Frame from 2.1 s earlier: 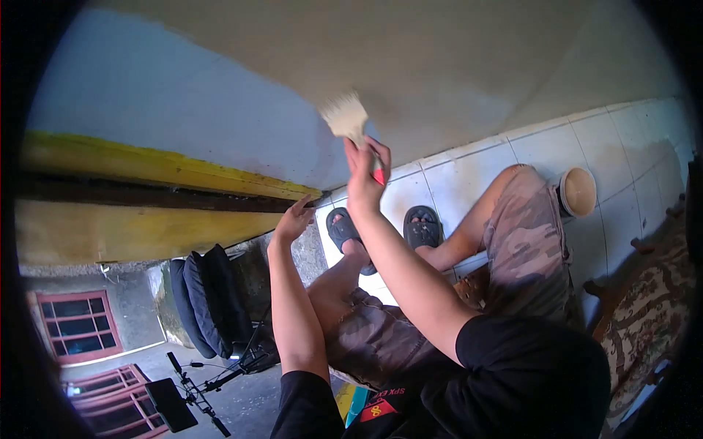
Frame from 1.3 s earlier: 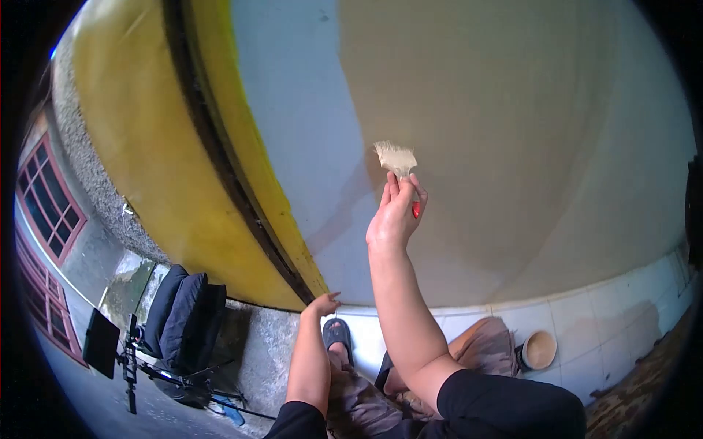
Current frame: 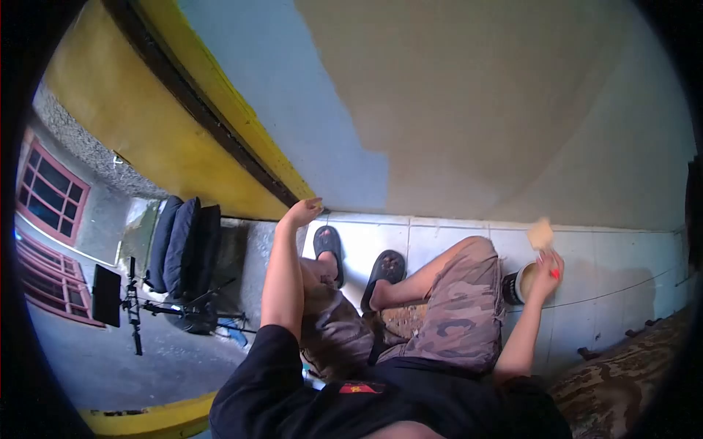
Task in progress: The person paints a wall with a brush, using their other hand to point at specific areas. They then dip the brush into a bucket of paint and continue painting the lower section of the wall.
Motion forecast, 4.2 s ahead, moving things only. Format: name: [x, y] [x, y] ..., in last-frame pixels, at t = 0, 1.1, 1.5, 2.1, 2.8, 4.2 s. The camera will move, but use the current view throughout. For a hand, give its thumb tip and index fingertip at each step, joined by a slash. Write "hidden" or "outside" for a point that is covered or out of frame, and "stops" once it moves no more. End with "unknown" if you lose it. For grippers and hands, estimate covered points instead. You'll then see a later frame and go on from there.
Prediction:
paintbrush with red-tipped handle: [544, 244] [530, 282] [525, 281] [528, 278] [535, 286] [539, 289]
left hand: [322, 210]/[320, 200] [322, 232]/[321, 230] [321, 233]/[319, 233] [329, 229]/[328, 230] [343, 230]/[345, 226] [355, 225]/[353, 224]
right hand: [549, 254]/[551, 250] [534, 280]/[538, 281] [526, 278]/[531, 280] [527, 284]/[530, 284] [532, 291]/[534, 295] [537, 291]/[540, 294]

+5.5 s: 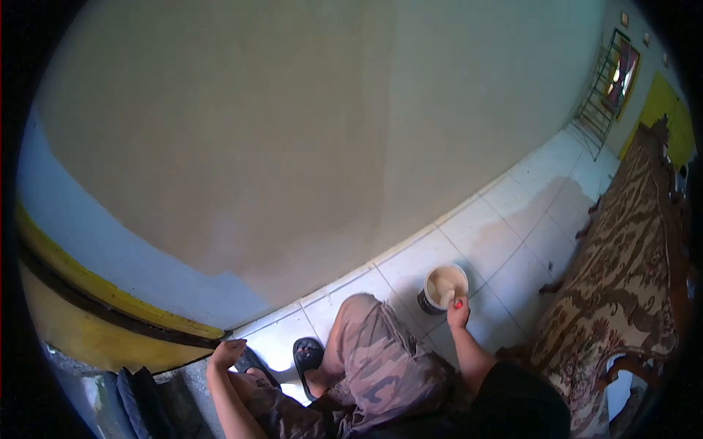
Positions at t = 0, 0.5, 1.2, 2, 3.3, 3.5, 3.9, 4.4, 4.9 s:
paintbrush with red-tipped handle: [450, 296] [454, 297] [455, 298] [455, 295] [250, 307] [235, 299] [229, 316] [233, 316] [225, 303]
left hand: [243, 345]/[244, 344] [246, 344]/[246, 339] [243, 343]/[245, 340] [245, 341]/[246, 338] [214, 363]/[216, 369] [215, 364]/[216, 371] [212, 372]/[216, 378] [213, 351]/[214, 354] [180, 308]/[165, 294]
right hand: [452, 300]/[457, 301] [456, 299]/[460, 300] [455, 301]/[460, 301] [463, 295]/[460, 297] [263, 311]/[263, 308] [249, 308]/[249, 304] [248, 317]/[244, 317] [241, 332]/[234, 323] [236, 327]/[233, 325]

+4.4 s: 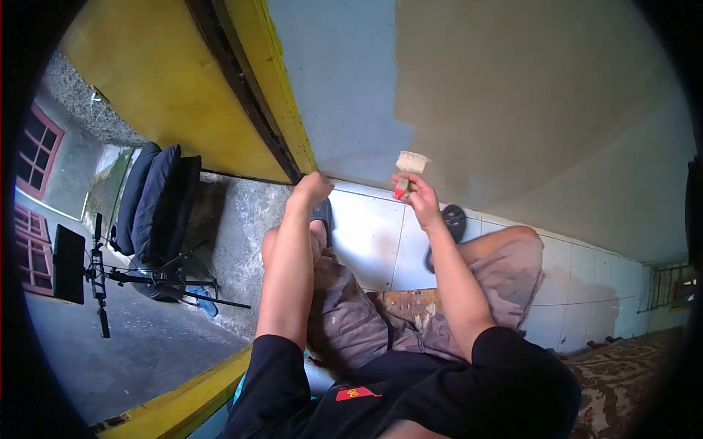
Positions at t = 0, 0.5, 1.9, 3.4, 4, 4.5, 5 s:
paintbrush with red-tipped handle: [409, 169] [396, 151] [388, 171] [391, 159] [388, 175] [402, 137] [386, 189]
left hand: [331, 184]/[325, 187] [338, 122]/[331, 99] stops
right hand: [405, 188]/[401, 176] [388, 179]/[390, 175] [385, 179]/[384, 180] [388, 171]/[387, 172] [383, 191]/[382, 191] [393, 162]/[393, 161] [382, 203]/[380, 204]

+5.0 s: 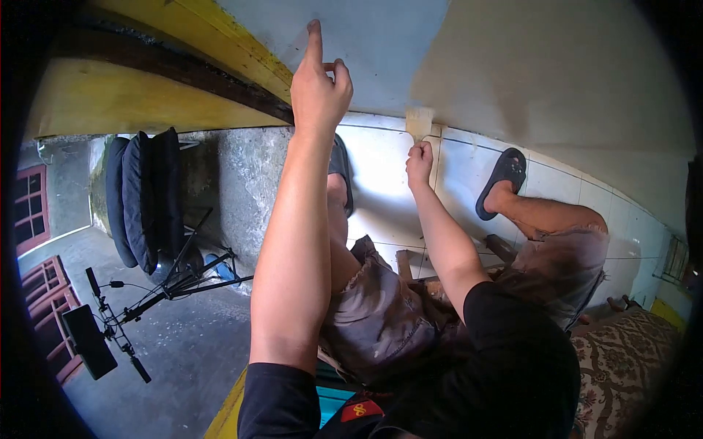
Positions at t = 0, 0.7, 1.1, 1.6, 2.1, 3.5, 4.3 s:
paintbrush with red-tipped handle: [418, 127] [433, 107] [431, 101] [405, 134] [408, 128] [415, 129] [405, 127]
right hand: [414, 147]/[412, 148] [426, 139]/[427, 139] [422, 128]/[422, 128] [402, 145]/[404, 146] [406, 140]/[403, 145] [410, 150]/[409, 151] [405, 133]/[404, 138]

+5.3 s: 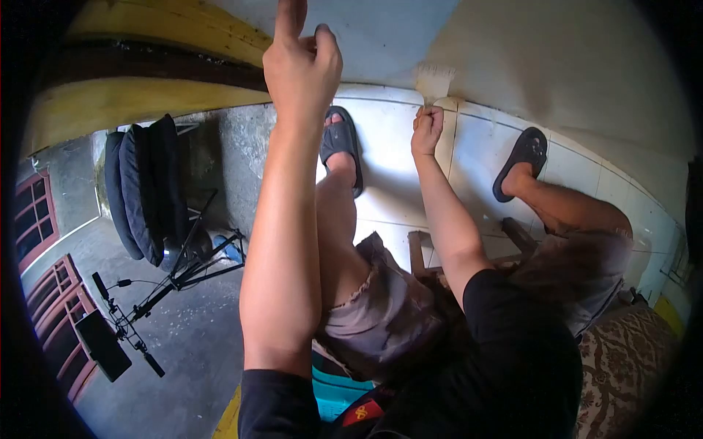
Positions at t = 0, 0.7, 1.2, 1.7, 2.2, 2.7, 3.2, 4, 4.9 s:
paintbrush with red-tipped handle: [432, 89] [423, 97] [420, 108] [428, 112] [425, 94] [477, 79] [477, 62] [419, 104] [421, 98]
left hand: [327, 25]/outside [325, 27]/outside [323, 25]/outside [307, 40]/outside [306, 44]/[279, 1] [302, 39]/outside [307, 45]/outside [304, 27]/outside [297, 24]/outside
right hand: [424, 115]/[424, 114] [419, 122]/[417, 123] [418, 121]/[418, 124] [428, 128]/[428, 128] [432, 102]/[432, 102] [489, 110]/[489, 101] [469, 96]/[470, 93] [419, 114]/[419, 116] [420, 101]/[421, 104]

